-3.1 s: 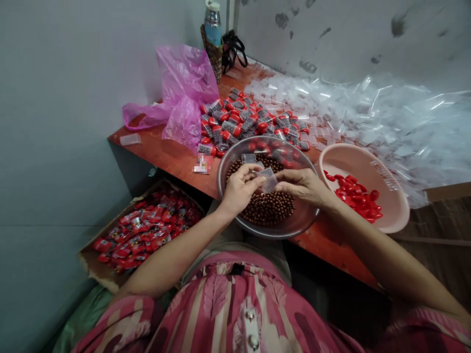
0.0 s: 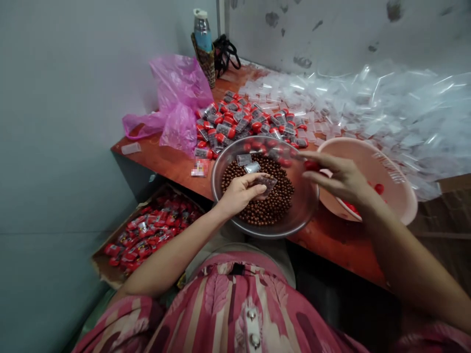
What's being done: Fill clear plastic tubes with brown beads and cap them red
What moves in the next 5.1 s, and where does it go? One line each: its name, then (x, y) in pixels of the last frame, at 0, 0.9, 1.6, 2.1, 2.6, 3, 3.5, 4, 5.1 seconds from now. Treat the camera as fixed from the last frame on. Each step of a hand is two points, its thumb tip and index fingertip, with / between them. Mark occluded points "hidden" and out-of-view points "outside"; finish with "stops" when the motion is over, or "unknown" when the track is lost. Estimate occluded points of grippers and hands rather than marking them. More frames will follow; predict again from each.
clear plastic tube: (266, 183) (265, 182) (266, 184) (264, 182) (261, 185) (258, 193) (253, 183) (260, 184) hidden
clear plastic tube: (252, 168) (252, 168) (252, 168) (252, 168) (252, 168) (252, 168) hidden hidden (265, 174)
red plastic cap: (312, 166) (280, 183) (278, 182) (277, 181) (267, 184) (263, 191) (259, 171) (265, 175) hidden
red plastic cap: hidden hidden hidden (285, 194) hidden hidden hidden (283, 172) hidden
left hand: (271, 188)/(272, 177) (260, 186)/(267, 176) (264, 188)/(271, 181) (261, 185)/(268, 178) (261, 188)/(268, 180) (259, 193)/(269, 188) (258, 176)/(261, 169) (259, 180)/(263, 171) (258, 180)/(256, 168)
right hand: (305, 174)/(297, 155) (279, 187)/(267, 172) (272, 176)/(264, 159) (277, 186)/(273, 172) (265, 194)/(271, 185) (263, 199)/(263, 192) (263, 178)/(259, 158) (284, 172)/(274, 172) (284, 97)/(279, 102)

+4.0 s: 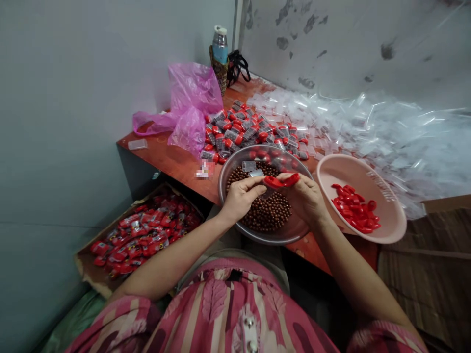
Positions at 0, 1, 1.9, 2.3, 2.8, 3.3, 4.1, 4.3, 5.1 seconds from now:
clear plastic tube: hidden (264, 184) (260, 185) (271, 186) (266, 189) (260, 193) (258, 185) (261, 190) (260, 189)
left hand: (268, 187)/(271, 179) (265, 186)/(264, 175) (259, 181)/(255, 164) (261, 185)/(266, 182) (267, 160)/(266, 149) (254, 191)/(260, 171) (273, 190)/(268, 182) stops
right hand: (292, 181)/(282, 180) (293, 113)/(287, 116) (267, 186)/(262, 180) (277, 192)/(272, 183) (260, 200)/(256, 202) (262, 201)/(262, 192) (281, 194)/(276, 194) (328, 181)/(322, 182) (342, 173)/(344, 175)

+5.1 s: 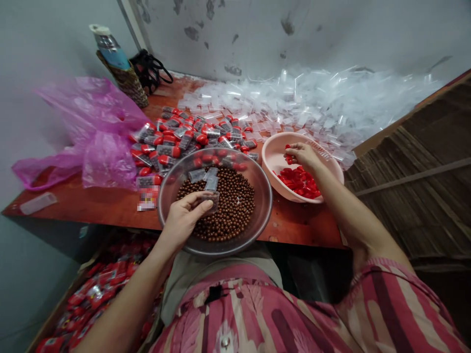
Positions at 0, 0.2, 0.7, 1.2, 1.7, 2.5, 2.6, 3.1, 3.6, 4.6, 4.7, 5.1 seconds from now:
clear plastic tube: (209, 201) (214, 203) (203, 201) (212, 204) (207, 207) (207, 209) (207, 209) (210, 214) hidden hidden hidden hidden
red plastic cap: (289, 158) (272, 163) (205, 185) (217, 189) (213, 204) (215, 204) (215, 205) (212, 205) hidden hidden hidden hidden
left hand: (215, 202)/(214, 195) (217, 204)/(219, 197) (201, 203)/(206, 193) (211, 209)/(219, 200) (211, 210)/(217, 201) (210, 209)/(215, 199) (210, 209)/(214, 199) (207, 207)/(211, 193) (180, 199)/(179, 183) (170, 201)/(175, 189) (169, 202)/(174, 190) (179, 198)/(180, 184)
right hand: (284, 152)/(287, 152) (271, 153)/(273, 143) (214, 194)/(211, 187) (220, 197)/(217, 186) (220, 209)/(208, 203) (218, 203)/(217, 194) (216, 204)/(213, 195) (208, 203)/(207, 203) (199, 121)/(200, 126) (206, 206)/(205, 210) (202, 210)/(199, 213) (206, 204)/(207, 195)

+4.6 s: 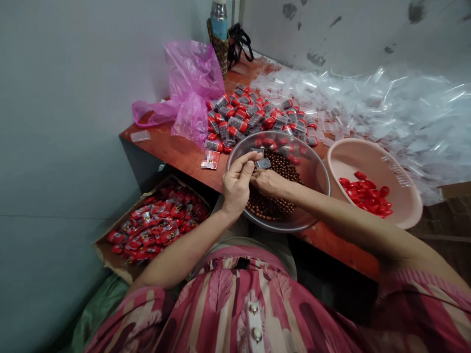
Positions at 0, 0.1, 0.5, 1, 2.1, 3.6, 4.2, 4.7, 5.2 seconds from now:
clear plastic tube: (267, 167) (267, 168) (268, 170) (278, 175) (286, 176) (277, 176) (277, 182) (273, 176) (279, 181)
red plastic cap: hidden hidden hidden hidden hidden (287, 170) (285, 181) (278, 174) (288, 179)
left hand: (252, 162)/(257, 154) (251, 163)/(255, 154) (254, 163)/(258, 152) (272, 177)/(277, 168) (283, 178)/(277, 173) (275, 179)/(280, 172) (274, 185)/(282, 179) (271, 181)/(279, 174) (278, 183)/(285, 176)
right hand: (256, 183)/(253, 186) (253, 185)/(248, 186) (268, 178)/(269, 171) (283, 179)/(274, 164) unknown

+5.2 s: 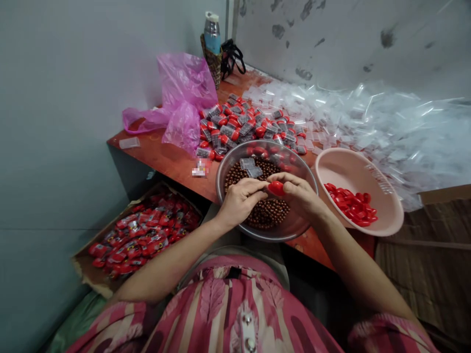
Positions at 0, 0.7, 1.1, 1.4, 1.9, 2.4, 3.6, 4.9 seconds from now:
clear plastic tube: (267, 190) (266, 156) hidden hidden hidden hidden hidden hidden
clear plastic tube: (255, 172) (255, 172) (254, 172) (256, 174) (258, 176) (261, 179) (256, 187) (269, 181)
red plastic cap: (276, 188) (274, 149) hidden hidden hidden hidden hidden hidden
left hand: (266, 192)/(274, 185) (260, 184)/(262, 164) (248, 175)/(252, 165) (245, 174)/(249, 165) (248, 176)/(253, 167) (256, 179)/(256, 164) (274, 189)/(271, 182) (269, 185)/(273, 179)
right hand: (283, 185)/(275, 180) (275, 138)/(262, 151) (266, 138)/(264, 138) (259, 173)/(255, 172) (246, 186)/(244, 190) (262, 185)/(261, 177) unknown

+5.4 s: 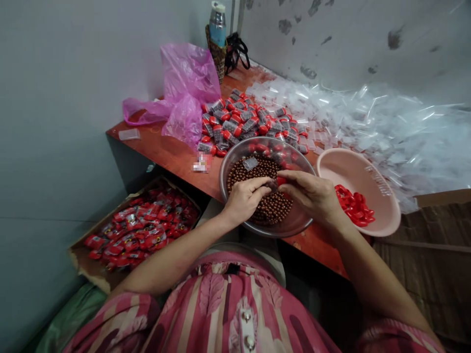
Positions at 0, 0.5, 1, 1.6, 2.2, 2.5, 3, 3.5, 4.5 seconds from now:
clear plastic tube: (272, 184) (271, 187) (267, 182) (272, 190) (268, 151) hidden hidden hidden hidden
clear plastic tube: (250, 164) (250, 164) (250, 164) (250, 164) (250, 164) (250, 164) (246, 163) (253, 169) (268, 185)
red plastic cap: (281, 180) (278, 184) (274, 178) (277, 183) (275, 144) hidden hidden hidden hidden
left hand: (268, 187)/(276, 181) (269, 191)/(278, 185) (266, 184)/(272, 180) (269, 187)/(276, 179) (260, 175)/(260, 156) (259, 175)/(259, 162) (246, 167)/(247, 157) (245, 167)/(248, 158) (269, 187)/(273, 178)
right hand: (281, 186)/(274, 175) (280, 192)/(272, 182) (281, 186)/(277, 162) (281, 182)/(269, 180) (274, 138)/(262, 143) (302, 93)/(287, 105) (252, 164)/(246, 164) (252, 195)/(253, 201) (280, 188)/(270, 180)

